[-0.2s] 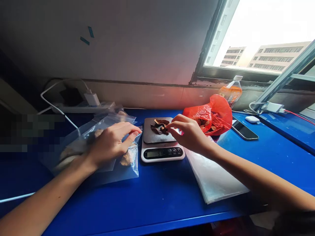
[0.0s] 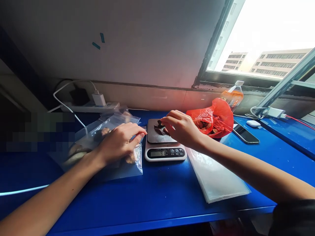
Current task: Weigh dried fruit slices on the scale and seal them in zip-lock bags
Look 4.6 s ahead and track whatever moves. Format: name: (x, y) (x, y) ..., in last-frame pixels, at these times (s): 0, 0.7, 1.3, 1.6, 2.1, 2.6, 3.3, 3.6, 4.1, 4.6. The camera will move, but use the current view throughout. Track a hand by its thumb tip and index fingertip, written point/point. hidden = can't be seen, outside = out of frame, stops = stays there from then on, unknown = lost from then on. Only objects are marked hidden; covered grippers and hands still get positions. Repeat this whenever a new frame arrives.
small dried fruit slice with a pale side: (160, 124) (157, 133) stops
left hand: (144, 134)/(145, 136) (144, 136)/(147, 137) (146, 136)/(147, 138) (146, 137)/(147, 138) (146, 137)/(147, 137) (146, 137)/(147, 138) (147, 137)/(147, 138) (146, 137)/(147, 138) (147, 135)/(147, 137) (159, 134)/(155, 132)
right hand: (164, 124)/(162, 128) (194, 136)/(192, 139) (197, 145)/(195, 143) (194, 143)/(194, 143) (216, 122)/(215, 124) (200, 129)/(199, 130) (215, 119)/(211, 119) (216, 123)/(218, 124) (216, 122)/(215, 125) (237, 107)/(232, 103)

